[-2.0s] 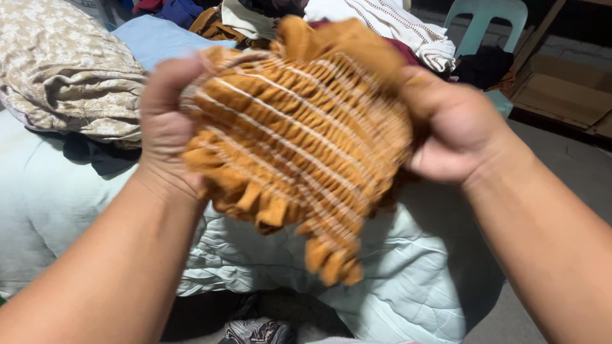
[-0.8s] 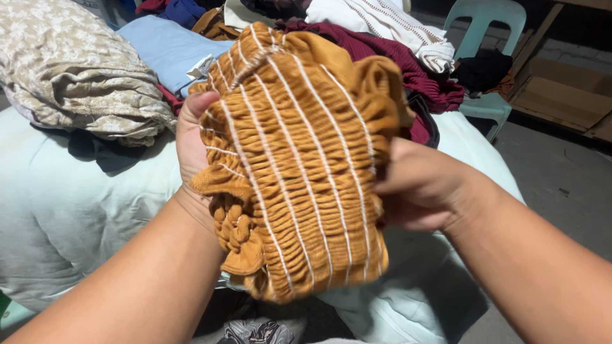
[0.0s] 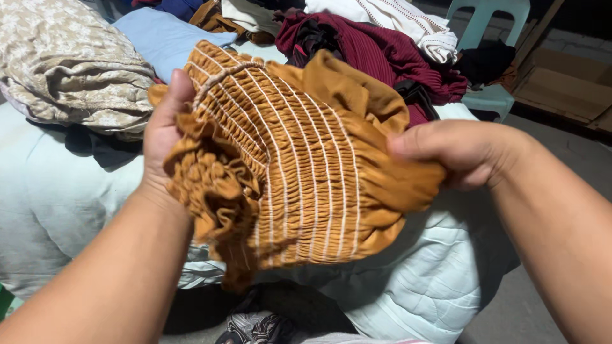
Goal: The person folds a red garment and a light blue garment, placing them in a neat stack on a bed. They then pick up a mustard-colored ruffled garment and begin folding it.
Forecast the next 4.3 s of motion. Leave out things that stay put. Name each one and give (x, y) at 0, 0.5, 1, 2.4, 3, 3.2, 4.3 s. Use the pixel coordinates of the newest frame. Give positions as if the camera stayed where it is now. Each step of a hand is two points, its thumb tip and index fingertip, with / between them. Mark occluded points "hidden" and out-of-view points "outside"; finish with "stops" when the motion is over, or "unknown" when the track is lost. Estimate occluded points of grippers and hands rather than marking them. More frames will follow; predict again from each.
mustard ruffled smocked top: (306, 167) (346, 169) (328, 166) (326, 106) (285, 176) (272, 171) (297, 163)
left hand: (178, 66)/(233, 70) (261, 149)/(281, 131) (234, 120)/(251, 135) (229, 110)/(245, 123) (205, 83)/(236, 100) (199, 88)/(225, 93) (214, 86)/(221, 88)
right hand: (398, 133)/(373, 147) (487, 97)/(405, 95) (441, 95)/(394, 102) (222, 149)/(246, 159) (276, 86)/(246, 87) (275, 79)/(249, 87) (314, 45)/(309, 28)

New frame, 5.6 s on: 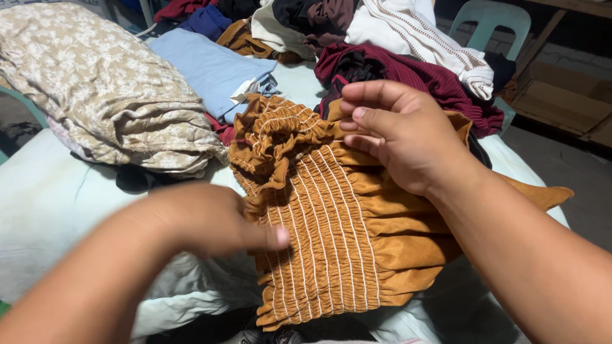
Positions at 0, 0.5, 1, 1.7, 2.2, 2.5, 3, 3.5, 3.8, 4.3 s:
mustard ruffled smocked top: (359, 210) (339, 191) (341, 151) (362, 150) (346, 129) (349, 129) (356, 135) (351, 110) (354, 123) (349, 133)
left hand: (289, 223)/(236, 236) (296, 103)/(299, 107) (290, 77)/(319, 94) (337, 152)/(331, 155) (320, 121)/(322, 126) (299, 113)/(283, 110) (313, 115)/(296, 100) (353, 124)/(335, 144) (301, 121)/(306, 121) (290, 101)/(313, 110)
right hand: (355, 112)/(345, 94) (333, 134)/(330, 105) (361, 97)/(366, 79) (363, 107)/(368, 105) (349, 139)/(354, 153) (370, 120)/(351, 124) (380, 117)/(348, 113) (372, 114)/(367, 107) (380, 127)/(374, 114) (382, 128)/(394, 116)

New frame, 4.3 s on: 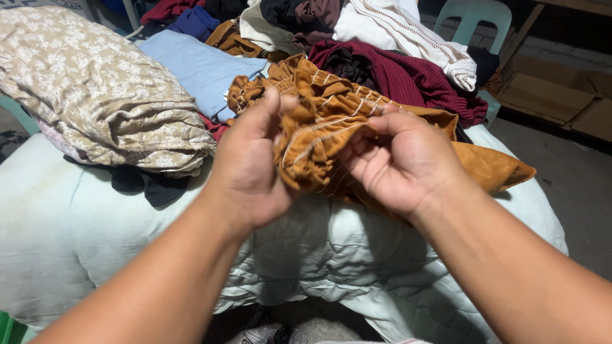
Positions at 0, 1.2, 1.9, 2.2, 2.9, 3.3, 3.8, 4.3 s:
mustard ruffled smocked top: (339, 124) (341, 148) (334, 140) (331, 132) (337, 145) (335, 153) (327, 146) (325, 143)
left hand: (281, 95)/(304, 102) (302, 150)/(312, 133) (307, 161)/(321, 127) (280, 144)/(273, 89) (297, 144)/(283, 93) (303, 122)/(279, 109) (270, 129)/(282, 131) (288, 155)/(307, 109)
right hand: (372, 119)/(383, 106) (359, 128)/(366, 110) (350, 146)/(353, 105) (327, 178)/(333, 125) (353, 133)/(348, 137) (350, 140)/(345, 136) (338, 162)/(335, 161) (339, 150)/(330, 121)

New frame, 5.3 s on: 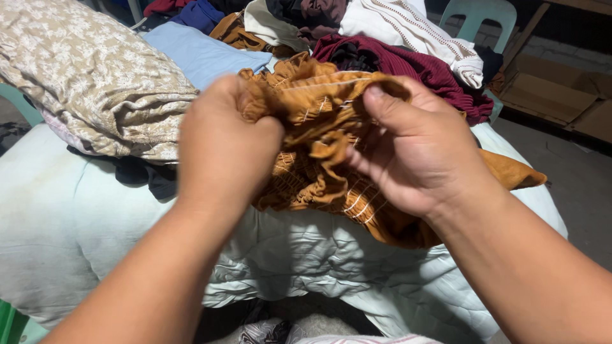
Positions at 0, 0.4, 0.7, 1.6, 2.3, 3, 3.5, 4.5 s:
mustard ruffled smocked top: (335, 143) (351, 145) (356, 151) (359, 151) (364, 155) (339, 150) (351, 145) (363, 143)
left hand: (271, 123)/(273, 101) (312, 154)/(303, 130) (331, 176)/(357, 134) (303, 148)/(301, 143) (360, 128)/(354, 124) (335, 115)/(332, 117) (345, 134)/(323, 133) (367, 168)/(352, 110)
right hand: (369, 93)/(363, 93) (367, 119)/(369, 111) (368, 115)/(360, 83) (431, 94)/(399, 90) (394, 120)/(368, 121) (355, 123)/(360, 114) (376, 118)/(366, 119) (372, 117)/(361, 108)

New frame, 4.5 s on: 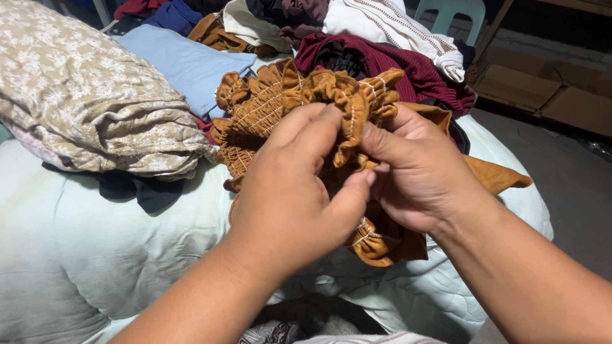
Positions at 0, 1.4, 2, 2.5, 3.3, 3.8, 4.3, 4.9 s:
mustard ruffled smocked top: (354, 148) (360, 168) (347, 165) (346, 174) (341, 192) (328, 216) (345, 204) (386, 212)
left hand: (360, 174)/(341, 116) (354, 143)/(334, 117) (334, 185)/(316, 140) (309, 156)/(311, 149) (234, 153)/(243, 176) (267, 173)/(256, 153) (260, 154)/(263, 148) (331, 185)/(314, 141)
right hand: (361, 121)/(349, 112) (372, 128)/(354, 126) (374, 145)/(359, 119) (361, 178)/(333, 143) (394, 228)/(372, 221) (327, 175)/(333, 180) (381, 150)/(386, 123) (519, 49)/(501, 69)

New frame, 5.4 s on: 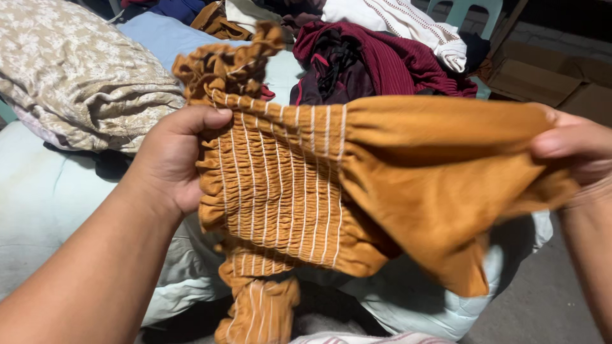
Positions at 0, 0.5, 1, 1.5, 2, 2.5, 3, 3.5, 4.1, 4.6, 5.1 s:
mustard ruffled smocked top: (344, 186) (341, 167) (343, 182) (356, 160) (351, 170) (350, 147) (359, 177) (351, 146) (347, 165) (344, 142) (341, 131)
left hand: (226, 110)/(240, 113) (235, 96)/(244, 96) (255, 131)/(244, 108) (254, 89)/(258, 69) (267, 104)/(264, 85) (258, 87)/(256, 51) (284, 107)/(295, 118) (260, 79)/(261, 61) (259, 104)/(249, 77) (278, 95)/(290, 87) (229, 59)/(253, 69)
right hand: (542, 145)/(500, 144) (547, 45)/(501, 53) (441, 111)/(409, 99) (497, 95)/(468, 96) (510, 93)/(481, 108) (485, 96)/(475, 60) (456, 128)/(434, 128) (475, 103)/(453, 96) (457, 99)/(452, 90) (326, 181)/(328, 167) (352, 158)/(350, 142)

